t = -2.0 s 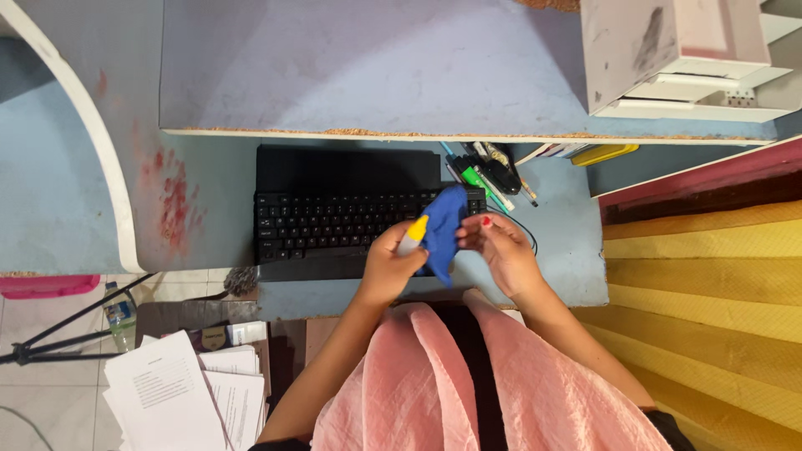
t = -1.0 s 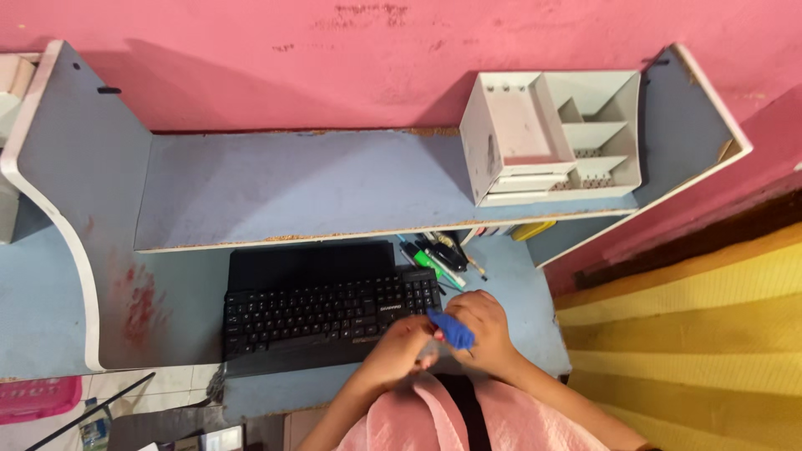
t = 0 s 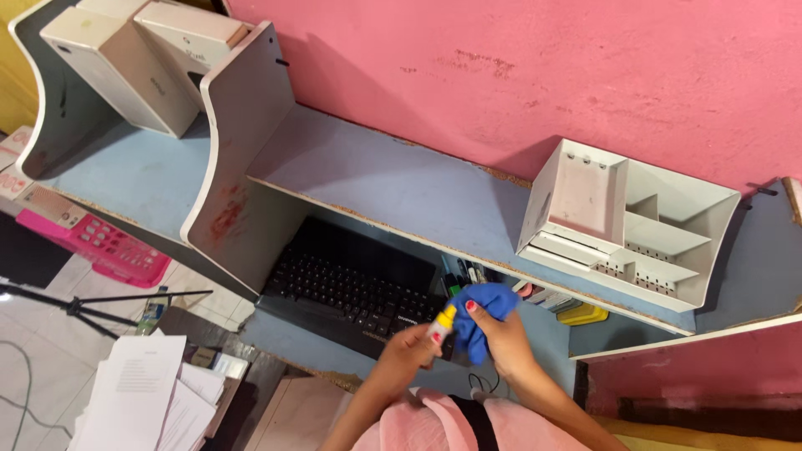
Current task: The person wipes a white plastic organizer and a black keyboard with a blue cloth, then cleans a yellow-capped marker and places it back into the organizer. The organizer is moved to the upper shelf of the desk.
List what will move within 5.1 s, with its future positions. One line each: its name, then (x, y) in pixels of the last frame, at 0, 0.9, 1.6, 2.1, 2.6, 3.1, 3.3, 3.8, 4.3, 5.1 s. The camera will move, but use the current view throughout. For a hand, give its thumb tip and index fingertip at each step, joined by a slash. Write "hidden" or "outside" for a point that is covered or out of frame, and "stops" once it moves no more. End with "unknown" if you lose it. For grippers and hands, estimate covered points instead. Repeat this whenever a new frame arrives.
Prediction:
blue cloth: (481, 316) (471, 375) (504, 394) (474, 384) (413, 364) (360, 366) (357, 407) (336, 422) (350, 410) (424, 379)
yellow-capped translucent marker: (440, 328) (462, 303) (470, 317) (462, 310) (427, 313) (381, 318) (362, 331) (354, 334) (363, 323) (364, 327)
left hand: (438, 337)/(449, 335) (449, 304)/(464, 310) (455, 301)/(475, 316) (453, 299)/(464, 305) (413, 304)/(432, 315) (365, 313)/(385, 298) (357, 310)/(380, 301) (354, 303)/(379, 300) (363, 297)/(384, 290) (367, 308)/(380, 311)
right hand: (476, 303)/(468, 302) (470, 388)/(464, 358) (503, 385)/(494, 353) (481, 385)/(477, 350) (409, 391)/(407, 349) (353, 389)/(360, 349) (356, 415)/(355, 377) (337, 430)/(334, 391) (356, 417)/(356, 381) (420, 379)/(427, 354)

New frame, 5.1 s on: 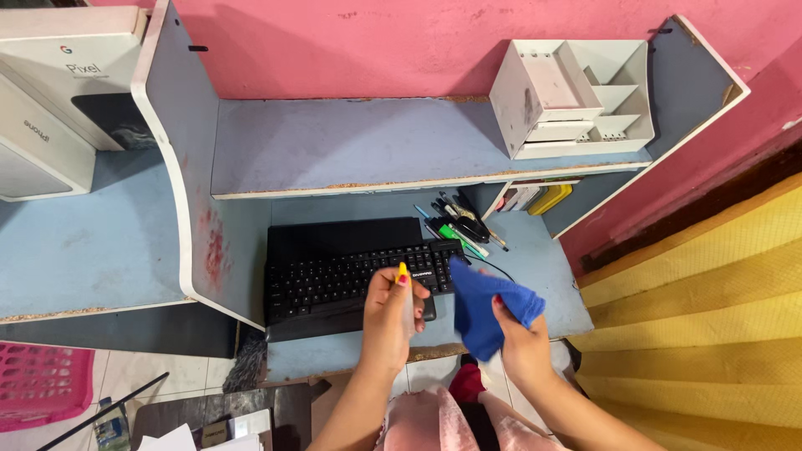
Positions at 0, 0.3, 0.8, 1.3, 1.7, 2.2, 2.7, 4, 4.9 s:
blue cloth: (486, 304) (418, 348) (470, 314) (487, 313) (521, 289) (615, 219) (617, 191) (604, 228) (482, 256)
yellow-capped translucent marker: (406, 296) (409, 285) (446, 316) (474, 319) (521, 282) (623, 117) (603, 44) (596, 44) hidden
left hand: (399, 278)/(410, 274) (395, 282)/(409, 274) (455, 322)/(448, 311) (467, 320)/(463, 309) (518, 288)/(512, 274) (608, 130)/(622, 105) (600, 40)/(605, 32) (577, 172)/(570, 167) (438, 296)/(434, 288)
right hand: (484, 306)/(475, 283) (422, 373)/(413, 332) (461, 323)/(453, 304) (491, 288)/(473, 297) (525, 263)/(508, 275) (631, 199)/(605, 205) (631, 175)/(601, 186) (588, 229)/(583, 228) (485, 265)/(479, 248)

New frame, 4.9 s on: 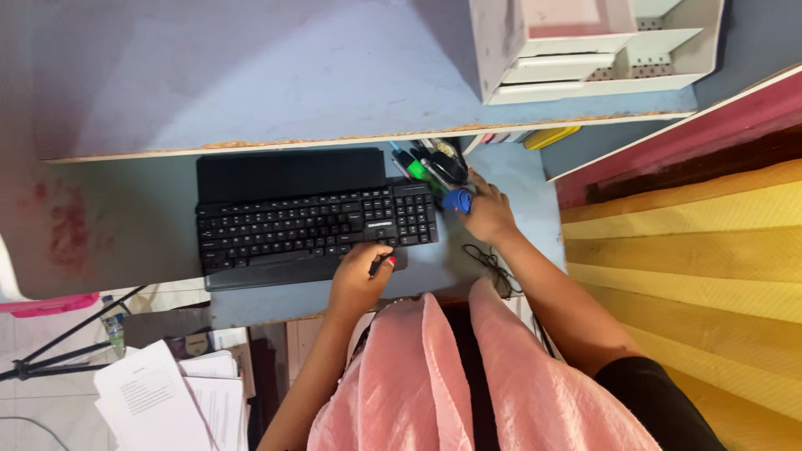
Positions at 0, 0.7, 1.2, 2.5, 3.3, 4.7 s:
blue cloth: (457, 200) (462, 192) (419, 261) (347, 304) (344, 300) (355, 273)
black computer mouse: (451, 168) (455, 171) (394, 205) (362, 235) (349, 240) (330, 284)
left hand: (390, 261)/(388, 250) (352, 263)/(355, 254) (379, 204)/(393, 187) (340, 233)/(361, 228) (327, 232)/(354, 224) (317, 248)/(341, 238)
right hand: (459, 212)/(456, 190) (460, 196)/(470, 182) (416, 266)/(415, 230) (348, 318)/(331, 287) (344, 316)/(328, 286) (347, 306)/(335, 264)

